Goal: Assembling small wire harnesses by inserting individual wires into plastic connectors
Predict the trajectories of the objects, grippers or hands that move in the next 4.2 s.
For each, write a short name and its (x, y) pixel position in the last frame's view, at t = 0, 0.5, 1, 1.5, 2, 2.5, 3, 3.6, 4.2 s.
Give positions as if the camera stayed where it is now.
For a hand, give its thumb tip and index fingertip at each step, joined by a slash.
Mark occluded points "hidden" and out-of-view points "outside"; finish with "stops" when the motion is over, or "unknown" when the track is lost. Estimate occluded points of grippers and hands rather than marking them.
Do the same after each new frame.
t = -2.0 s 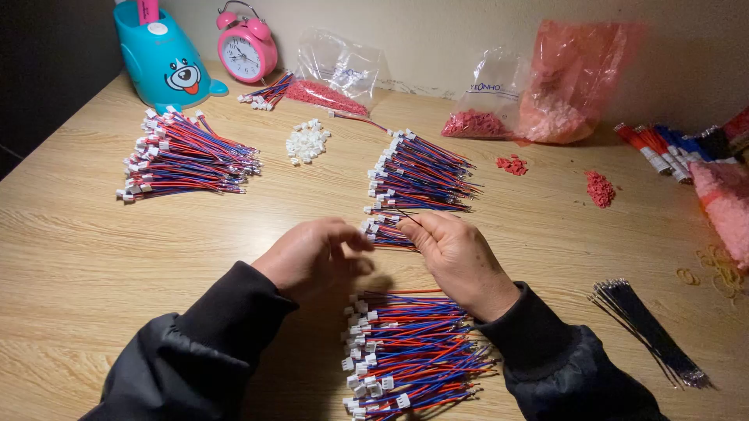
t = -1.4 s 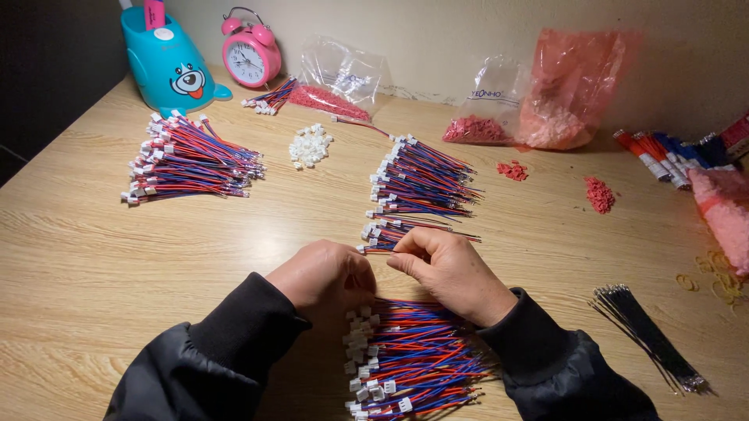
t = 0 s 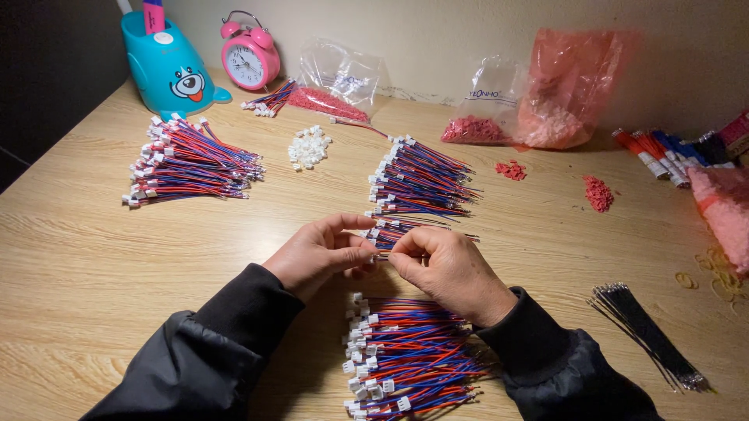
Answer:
small bunch of black wires: (651, 336) (651, 336) (651, 336) (651, 336) (651, 336) (651, 336) (651, 336) (649, 323) (647, 312)
red and blue wire harness with white connector: (382, 258) (382, 259) (383, 258) (384, 257) (383, 256) (385, 251) (388, 251) (436, 256) (436, 256)
left hand: (374, 254)/(373, 224) (372, 254)/(373, 224) (373, 253)/(374, 225) (374, 252)/(375, 226) (376, 250)/(374, 225) (380, 243)/(378, 225) (386, 245)/(385, 224) (342, 232)/(346, 216) (373, 260)/(382, 241)
right hand: (396, 260)/(393, 261) (396, 260)/(393, 261) (397, 259)/(394, 258) (395, 260)/(394, 259) (396, 259)/(393, 258) (398, 256)/(395, 254) (395, 257)/(393, 255) (542, 280)/(548, 252) (629, 319)/(641, 329)

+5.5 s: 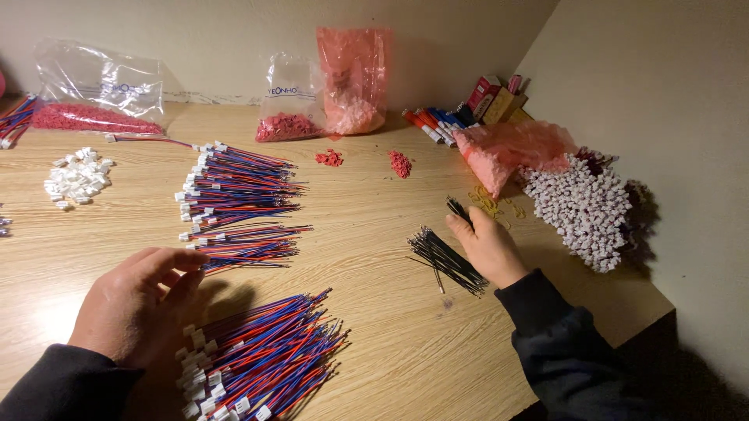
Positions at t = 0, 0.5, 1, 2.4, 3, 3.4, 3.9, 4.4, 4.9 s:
small bunch of black wires: (466, 218) (351, 228) (189, 261) (190, 275) (200, 256) (195, 258) (190, 261) (198, 261) (199, 259)
red and blue wire harness with white connector: hidden hidden (245, 293) (210, 282) (221, 278) (211, 268) (215, 271) stops
left hand: (198, 282)/(210, 258) (209, 287)/(222, 272) (205, 306)/(207, 292) (212, 278)/(214, 274) (215, 278)/(216, 274) (204, 275)/(211, 260) stops
right hand: (450, 218)/(476, 236) (361, 227)/(363, 240) (227, 256)/(227, 260) (202, 286)/(209, 280) (212, 258)/(218, 266) (211, 264)/(212, 266) (218, 269)/(219, 268) stops

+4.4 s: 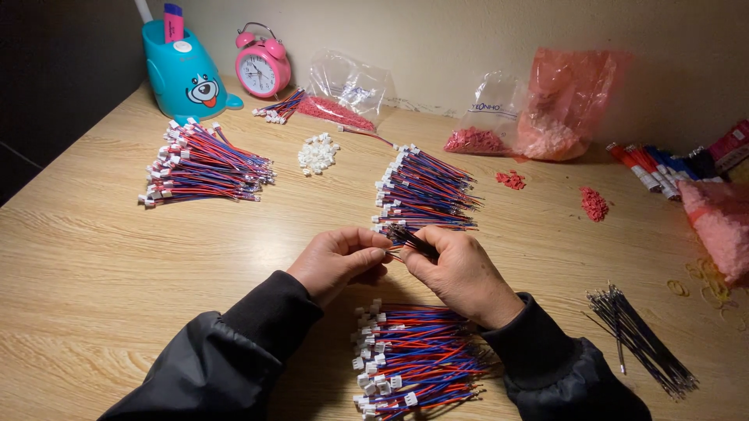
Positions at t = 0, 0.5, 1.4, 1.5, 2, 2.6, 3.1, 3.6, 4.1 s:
small bunch of black wires: (418, 243) (418, 242) (439, 211) (437, 211) (441, 212) (491, 179) (402, 253) (407, 251) (407, 250)
red and blue wire harness with white connector: (396, 254) (396, 254) (412, 262) (412, 262) (414, 270) (412, 262) (385, 253) (385, 253) hidden
red and blue wire harness with white connector: hidden hidden hidden hidden hidden hidden (409, 308) (406, 303) (399, 265)
left hand: (384, 254)/(387, 242) (387, 256)/(390, 243) (386, 273)/(391, 254) (388, 303)/(385, 286) (389, 294)/(385, 279) (390, 262)/(396, 249) (385, 303)/(381, 294) (386, 300)/(378, 289) (393, 265)/(391, 253)
right hand: (404, 251)/(402, 254) (407, 250)/(404, 252) (434, 215)/(428, 232) (436, 216)/(429, 227) (424, 222)/(417, 239) (487, 188)/(469, 197) (402, 259)/(405, 274) (408, 261)/(407, 278) (408, 260)/(406, 271)

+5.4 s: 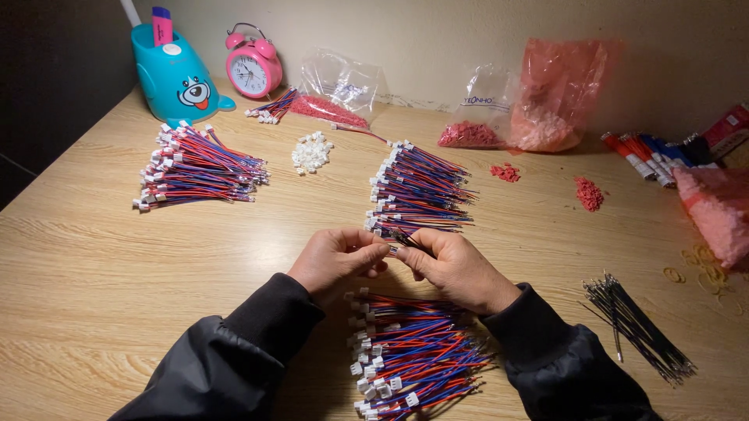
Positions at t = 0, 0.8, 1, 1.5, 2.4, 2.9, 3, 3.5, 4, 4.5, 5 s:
small bunch of black wires: (410, 242) (416, 242) (415, 242) (415, 244) (421, 210) (407, 238) (410, 241) (402, 247) (413, 244) (411, 246) (412, 229)
red and blue wire harness with white connector: (393, 250) (390, 250) (390, 251) (392, 252) (406, 260) hidden hidden hidden hidden hidden hidden
red and blue wire harness with white connector: hidden hidden hidden hidden (407, 299) (401, 289) (395, 288) (398, 268) (393, 258) (390, 253) (397, 252)
left hand: (389, 251)/(387, 246) (380, 244)/(381, 230) (381, 245)/(383, 231) (383, 244)/(383, 229) (374, 269)/(374, 253) (377, 291)/(377, 276) (378, 282)/(380, 265) (390, 260)/(388, 256) (381, 250)/(382, 234) (386, 249)/(385, 231) (386, 246)/(384, 227)
right hand: (399, 250)/(405, 265) (401, 254)/(402, 253) (402, 254)/(404, 253) (405, 253)/(407, 254) (424, 217)/(421, 228) (409, 247)/(406, 256) (406, 246)/(405, 255) (395, 256)/(394, 260) (399, 251)/(397, 255) (400, 253)/(403, 258) (401, 225)/(398, 244)

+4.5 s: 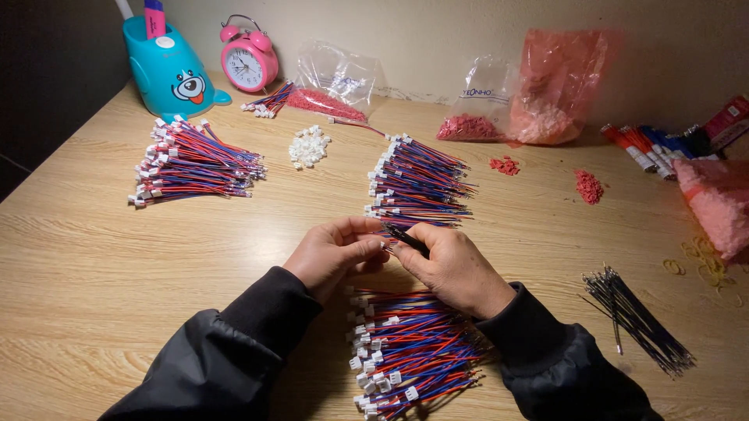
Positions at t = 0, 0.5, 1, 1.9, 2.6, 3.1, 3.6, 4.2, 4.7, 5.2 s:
small bunch of black wires: (410, 241) (410, 223) (418, 216) (405, 230) (415, 233) (415, 232) (413, 235) (419, 214) (407, 223) (398, 242)
red and blue wire harness with white connector: hidden (396, 294) (393, 293) (396, 252) (395, 253) (387, 243) (388, 243) (402, 249) hidden hidden
red and blue wire harness with white connector: hidden hidden hidden hidden hidden hidden hidden hidden (397, 297) (401, 270)
left hand: (384, 244)/(383, 226) (384, 241)/(382, 222) (350, 295)/(352, 278) (381, 247)/(382, 233) (380, 243)/(381, 231) (382, 244)/(380, 222) (386, 245)/(383, 224) (381, 245)/(379, 224) (361, 299)/(363, 289) (372, 255)/(380, 245)
right hand: (398, 248)/(401, 253) (399, 220)/(396, 239) (412, 222)/(407, 239) (401, 235)/(402, 249) (401, 242)/(399, 241) (401, 241)/(402, 240) (401, 244)/(401, 244) (418, 218)/(410, 226) (401, 228)/(400, 243) (392, 251)/(396, 265)

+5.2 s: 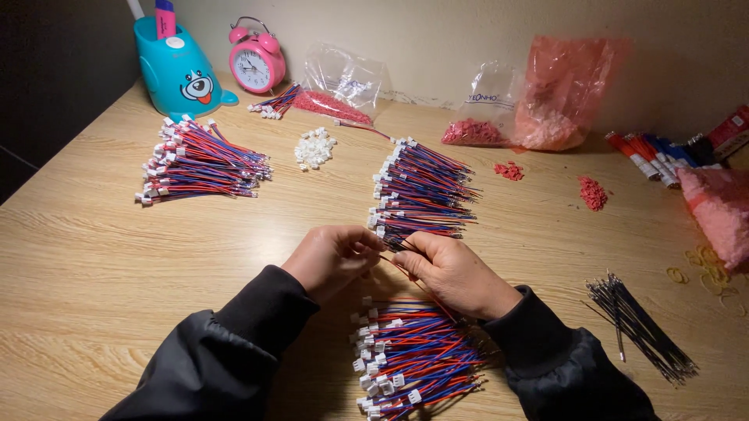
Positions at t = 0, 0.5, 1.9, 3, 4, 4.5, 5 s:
small bunch of black wires: (404, 244) (415, 243) (419, 237) (416, 241) (414, 230) (412, 232) (399, 247)
red and blue wire harness with white connector: (405, 272) (401, 264) (391, 245) (393, 248) (404, 253) (396, 253) hidden
red and blue wire harness with white connector: hidden hidden hidden hidden (410, 303) (410, 303) (400, 278)
left hand: (377, 257)/(385, 247) (392, 257)/(391, 248) (386, 247)/(387, 225) (391, 250)/(390, 229) (391, 246)/(390, 227) (371, 300)/(372, 286) (375, 275)/(384, 262)
right hand: (397, 254)/(401, 268) (397, 247)/(396, 252) (403, 245)/(405, 248) (405, 249)/(405, 252) (408, 232)/(400, 244) (409, 236)/(409, 252) (396, 247)/(401, 264)

